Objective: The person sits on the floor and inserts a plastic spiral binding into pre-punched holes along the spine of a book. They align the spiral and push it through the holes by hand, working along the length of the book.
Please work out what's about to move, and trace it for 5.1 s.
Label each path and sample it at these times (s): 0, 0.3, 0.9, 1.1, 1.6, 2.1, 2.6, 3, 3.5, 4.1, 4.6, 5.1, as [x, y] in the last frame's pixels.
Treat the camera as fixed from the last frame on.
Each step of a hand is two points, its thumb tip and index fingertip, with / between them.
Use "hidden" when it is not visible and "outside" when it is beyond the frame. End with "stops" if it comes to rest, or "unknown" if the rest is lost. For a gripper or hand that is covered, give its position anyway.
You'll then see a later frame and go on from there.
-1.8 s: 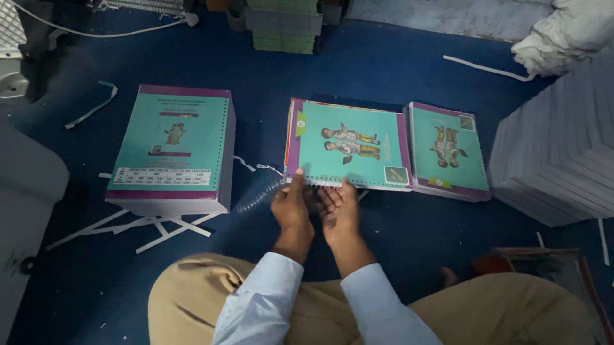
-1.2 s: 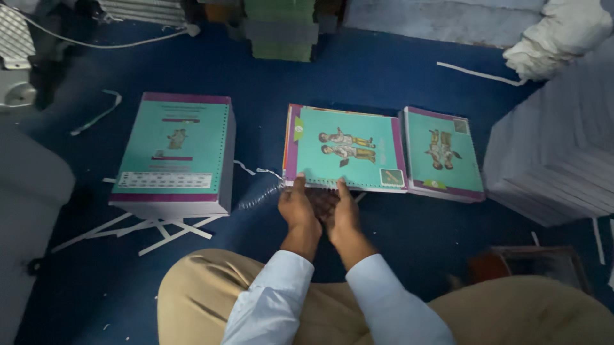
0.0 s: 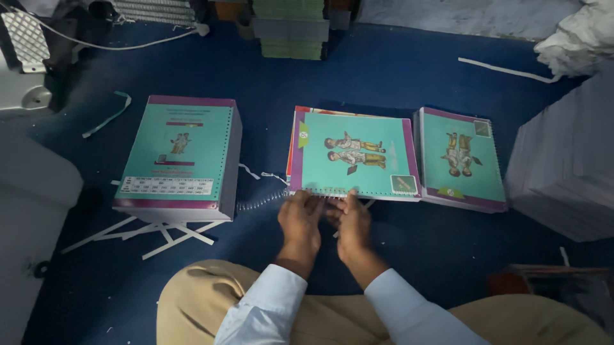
left hand: [304, 192]/[305, 189] [304, 191]/[305, 190] [303, 190]/[302, 187] [307, 188]/[306, 187] [311, 191]/[309, 188] [312, 189]/[309, 185] [311, 189]/[309, 187] [312, 184]/[309, 189] [326, 191]/[329, 192] [325, 188]/[329, 188] [305, 192]/[306, 188] [305, 180]/[312, 185]
right hand: [353, 191]/[336, 192] [350, 190]/[337, 194] [352, 189]/[336, 196] [350, 191]/[335, 193] [349, 189]/[336, 199] [347, 190]/[337, 192] [353, 189]/[338, 193] [351, 187]/[340, 195] [350, 196]/[341, 200] [349, 192]/[339, 192] [346, 186]/[340, 201] [336, 195]/[342, 190]

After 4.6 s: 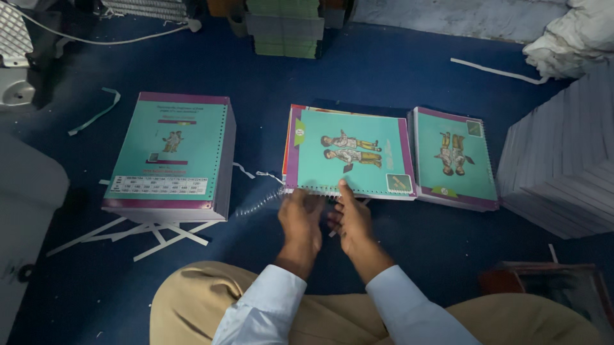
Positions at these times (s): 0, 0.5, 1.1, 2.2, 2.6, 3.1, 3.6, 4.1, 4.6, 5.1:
left hand: [302, 190]/[303, 186] [302, 178]/[309, 182] [307, 180]/[304, 189] [303, 187]/[306, 190] [302, 178]/[302, 192] [315, 187]/[315, 185] [311, 186]/[312, 185] [302, 187]/[306, 183] stops
right hand: [343, 184]/[337, 199] [332, 193]/[339, 188] [327, 198]/[330, 185] [337, 187]/[331, 195] [346, 197]/[344, 195] [350, 199]/[346, 196] [347, 193]/[339, 194] stops

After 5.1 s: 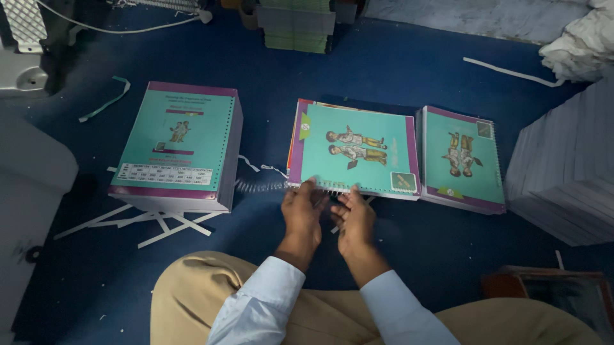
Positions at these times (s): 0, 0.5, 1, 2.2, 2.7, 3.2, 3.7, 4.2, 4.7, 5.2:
left hand: [310, 181]/[308, 183] [332, 188]/[333, 188] [315, 181]/[311, 188] [304, 184]/[308, 183] [303, 177]/[311, 185] [304, 175]/[306, 186] [302, 182]/[306, 180] [309, 176]/[303, 187] [310, 181]/[316, 179] [309, 177]/[313, 179]
right hand: [355, 187]/[344, 192] [356, 186]/[343, 194] [346, 191]/[343, 185] [344, 182]/[339, 186] [336, 191]/[338, 189] [361, 188]/[349, 186] [360, 188]/[346, 188] [344, 188]/[345, 185] [350, 182]/[349, 186] [343, 189]/[344, 187]

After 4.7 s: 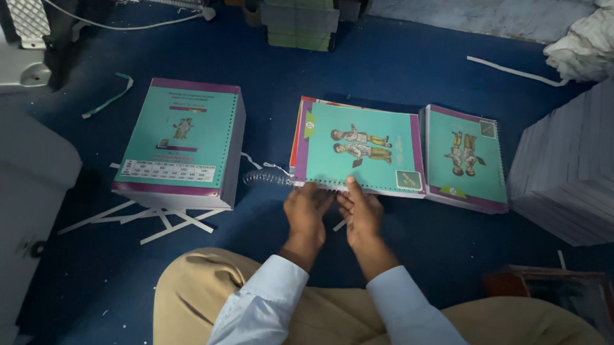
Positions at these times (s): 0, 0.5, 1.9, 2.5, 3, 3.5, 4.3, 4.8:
right hand: [351, 180]/[350, 184] [344, 187]/[345, 185] [364, 192]/[363, 192] [370, 188]/[358, 190] [365, 183]/[359, 191] [367, 181]/[357, 194] [361, 182]/[351, 186] [346, 187]/[345, 184]

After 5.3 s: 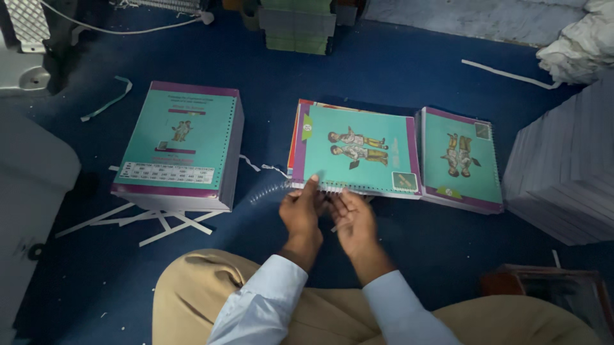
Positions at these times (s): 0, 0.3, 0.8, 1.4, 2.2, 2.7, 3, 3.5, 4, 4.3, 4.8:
left hand: [314, 180]/[307, 190] [308, 177]/[314, 184] [310, 181]/[311, 182] [308, 179]/[310, 180] [305, 178]/[306, 184] [303, 176]/[308, 180] [316, 187]/[315, 185] [311, 180]/[315, 180] [315, 175]/[308, 188] [303, 182]/[307, 178] [305, 177]/[310, 184]
right hand: [349, 190]/[343, 187] [351, 188]/[346, 191] [364, 189]/[357, 189] [369, 187]/[360, 187] [369, 178]/[358, 193] [355, 189]/[358, 187] [357, 182]/[354, 189] [347, 187]/[350, 188] [344, 191]/[348, 184] [346, 185]/[346, 189] [351, 186]/[348, 186]

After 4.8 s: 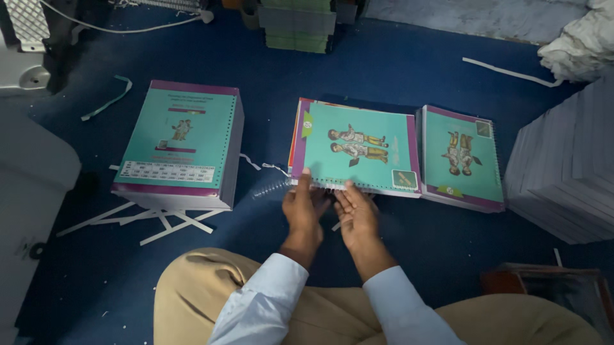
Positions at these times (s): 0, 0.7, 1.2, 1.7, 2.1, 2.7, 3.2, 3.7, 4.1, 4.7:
right hand: [351, 185]/[348, 185] [373, 192]/[364, 188] [372, 187]/[368, 191] [373, 185]/[364, 188] [374, 180]/[358, 195] [373, 185]/[363, 191] [373, 183]/[362, 196] [374, 193]/[368, 190] [371, 190]/[364, 193] [375, 189]/[356, 191]

